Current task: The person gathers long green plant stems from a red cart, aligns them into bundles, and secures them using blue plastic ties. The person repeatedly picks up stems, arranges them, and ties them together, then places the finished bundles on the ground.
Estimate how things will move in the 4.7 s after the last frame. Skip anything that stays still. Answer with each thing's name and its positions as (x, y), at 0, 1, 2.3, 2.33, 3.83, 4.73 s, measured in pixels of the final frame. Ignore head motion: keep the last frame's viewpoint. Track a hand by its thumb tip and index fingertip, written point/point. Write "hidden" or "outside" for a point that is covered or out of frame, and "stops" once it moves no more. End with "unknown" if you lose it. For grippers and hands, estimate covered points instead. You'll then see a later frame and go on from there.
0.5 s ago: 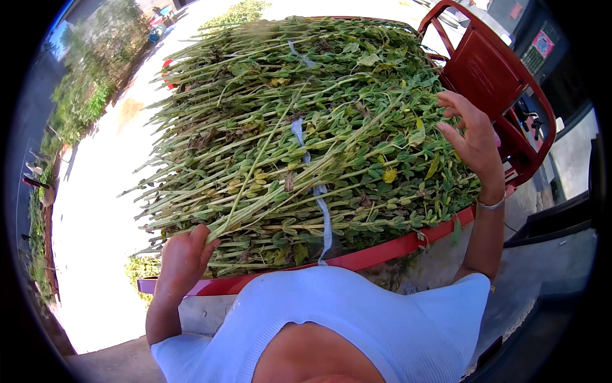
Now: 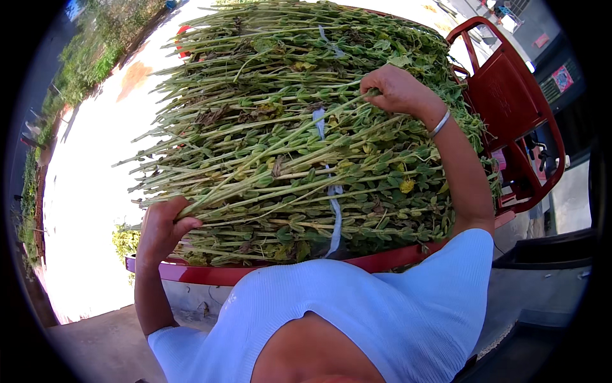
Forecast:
bunch of long green stems: (285, 163) (256, 176) (294, 159) (294, 159) hidden hidden
bunch of green stems with a dark leaf: hidden hidden (307, 56) (308, 55) (267, 45) (256, 110)
left hand: (202, 221)/(182, 216) (183, 193)/(172, 172) (279, 198)/(266, 165) (279, 198)/(266, 165) (258, 170)/(247, 139) (131, 146)/(145, 124)
right hand: (370, 101)/(369, 96) (371, 162)/(369, 139) (318, 55)/(322, 39) (321, 55)/(324, 40) (295, 55)/(302, 39) (292, 84)/(298, 81)

